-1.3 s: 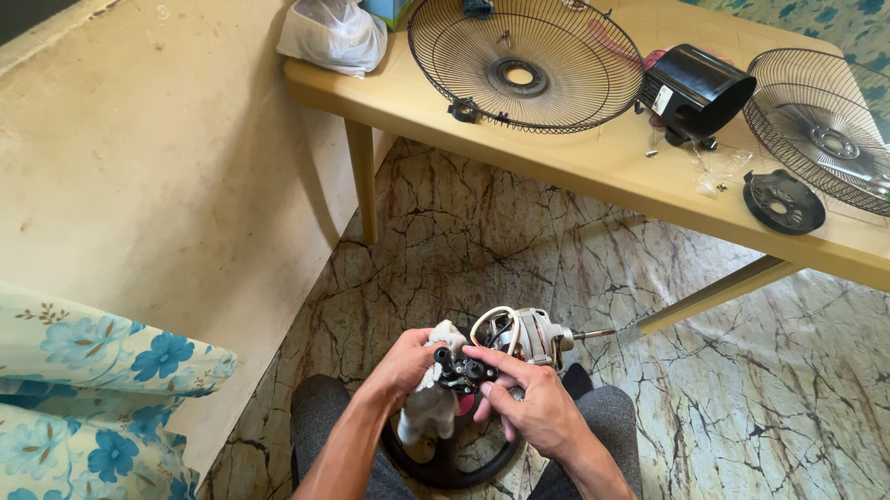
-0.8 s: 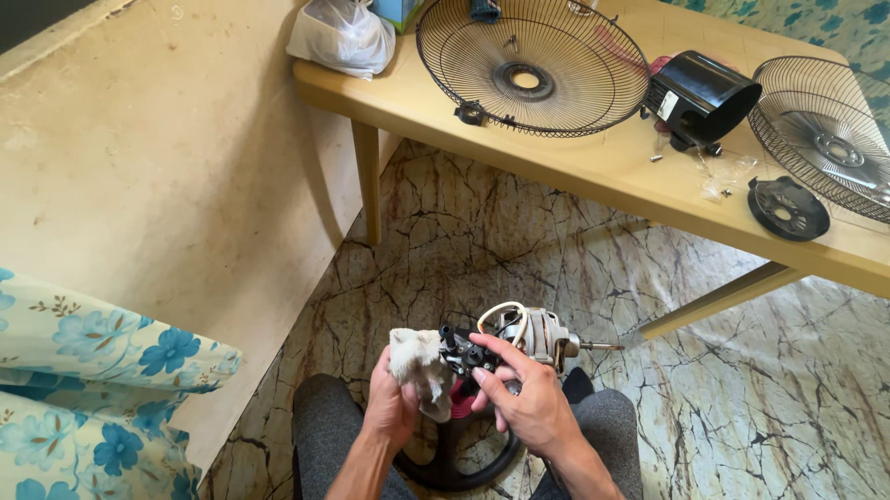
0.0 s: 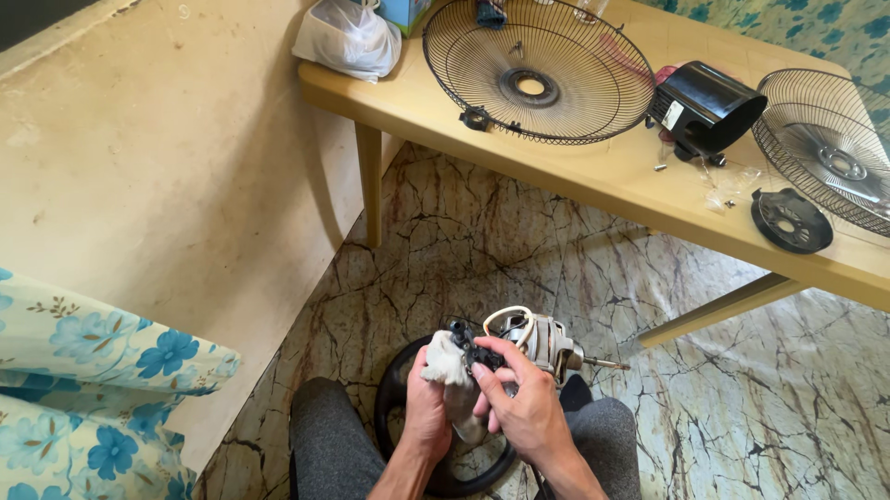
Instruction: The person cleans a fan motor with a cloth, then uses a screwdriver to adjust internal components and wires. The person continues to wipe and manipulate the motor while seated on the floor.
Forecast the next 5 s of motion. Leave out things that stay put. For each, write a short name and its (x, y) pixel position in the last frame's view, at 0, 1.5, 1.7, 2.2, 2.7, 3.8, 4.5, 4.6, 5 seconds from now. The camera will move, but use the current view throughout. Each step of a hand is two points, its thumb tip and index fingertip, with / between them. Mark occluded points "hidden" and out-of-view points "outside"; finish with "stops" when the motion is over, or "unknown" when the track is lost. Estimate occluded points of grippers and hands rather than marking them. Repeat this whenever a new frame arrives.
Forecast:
fan motor assembly: (515, 347) (513, 363) stops
white cloth: (452, 374) (459, 412) (462, 416) (459, 414) (456, 416) (463, 422) stops
green-handled screwdriver: hidden (549, 403) (559, 400) (562, 413) (601, 441) (565, 419) (552, 419) (553, 421) (558, 406)
left hand: (450, 354)/(453, 346) (460, 407)/(462, 375) (457, 407)/(461, 380) (455, 401)/(455, 371) (452, 408)/(449, 372) (465, 404)/(463, 372) stops
right hand: (477, 367)/(474, 342) (592, 378)/(599, 347) (574, 391)/(610, 331) (563, 421)/(595, 367) (607, 458)/(624, 427) (536, 429)/(581, 368) (541, 441)/(572, 384) (539, 452)/(567, 390) (563, 422)/(582, 366)

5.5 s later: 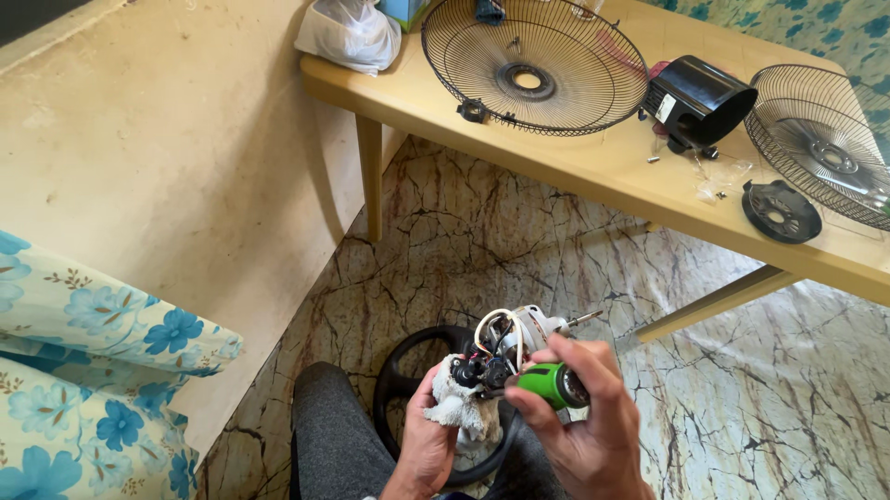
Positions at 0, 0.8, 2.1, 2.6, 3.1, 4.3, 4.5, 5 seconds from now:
white cloth: (458, 404) (452, 403) (455, 410) (457, 410) (454, 406) (453, 403) (453, 402) (446, 371)
green-handled screwdriver: (538, 385) (536, 387) (536, 406) (537, 397) (533, 388) (534, 372) (537, 370) (590, 377)
left hand: (462, 388)/(460, 358) (461, 392)/(458, 358) (461, 397)/(456, 363) (459, 393)/(454, 361) (461, 392)/(456, 361) (461, 395)/(456, 362) (461, 395)/(454, 361) (442, 363)/(444, 341)
right hand: (508, 395)/(554, 340) (515, 409)/(540, 346) (528, 437)/(554, 365) (530, 428)/(549, 356) (521, 412)/(550, 352) (514, 391)/(553, 331) (519, 390)/(555, 332) (606, 364)/(627, 325)

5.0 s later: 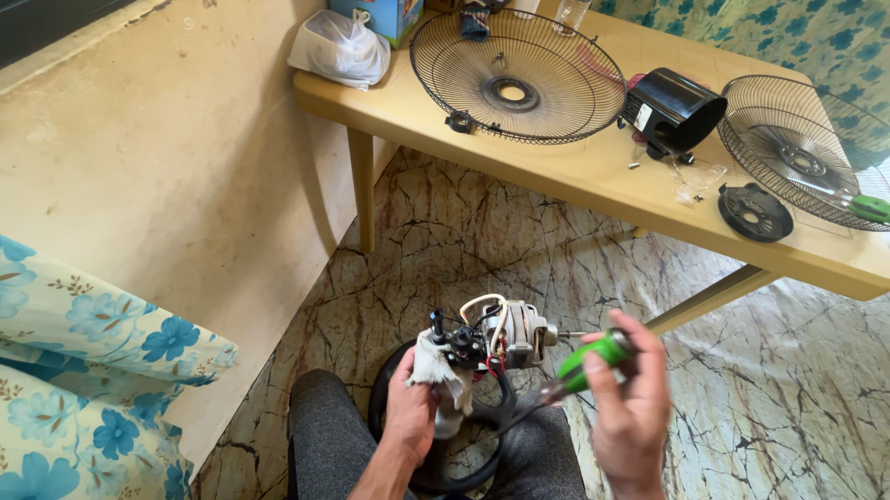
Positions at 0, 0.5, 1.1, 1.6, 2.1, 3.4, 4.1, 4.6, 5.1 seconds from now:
white cloth: (441, 372) (440, 363) (445, 357) (442, 362) (438, 368) (442, 381) (445, 380) (439, 370) (422, 393)
green-handled screwdriver: (578, 369) (528, 351) (576, 317) (502, 287) (491, 280) (461, 290) (457, 288) (488, 266) (573, 336)
left hand: (437, 365)/(438, 343) (438, 344)/(439, 324) (449, 346)/(451, 312) (448, 354)/(445, 317) (450, 368)/(442, 328) (455, 378)/(440, 334) (458, 378)/(443, 337) (450, 367)/(437, 329) (414, 383)/(421, 362)
right hand: (592, 356)/(612, 319) (520, 349)/(539, 315) (602, 317)/(632, 279) (504, 295)/(529, 255) (496, 282)/(516, 236) (453, 305)/(463, 257) (437, 301)/(452, 255) (482, 272)/(506, 225) (602, 315)/(621, 285)

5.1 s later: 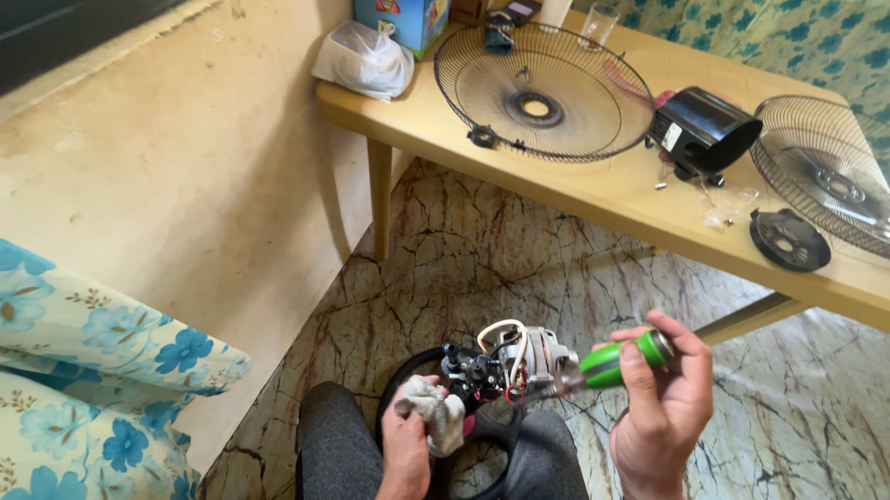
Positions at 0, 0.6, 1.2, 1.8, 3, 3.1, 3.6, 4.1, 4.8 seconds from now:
white cloth: (434, 411) (473, 416) (465, 405) (462, 408) (467, 413) (467, 413) (466, 416) (453, 402) (454, 396)
green-handled screwdriver: (599, 368) (596, 385) (577, 347) (559, 350) (519, 352) (521, 351) (543, 347) (593, 394) (566, 387)
left hand: (425, 401)/(434, 378) (466, 368)/(472, 372) (451, 350)/(470, 369) (453, 360)/(468, 371) (456, 363)/(467, 371) (456, 364)/(468, 372) (453, 363)/(465, 370) (446, 347)/(460, 364) (450, 351)/(457, 365)
right hand: (631, 348)/(652, 317) (620, 376)/(642, 345) (591, 347)/(621, 310) (566, 356)/(587, 314) (514, 367)/(522, 314) (514, 368)/(520, 315) (541, 360)/(565, 302) (598, 357)/(603, 321) (526, 381)/(566, 339)

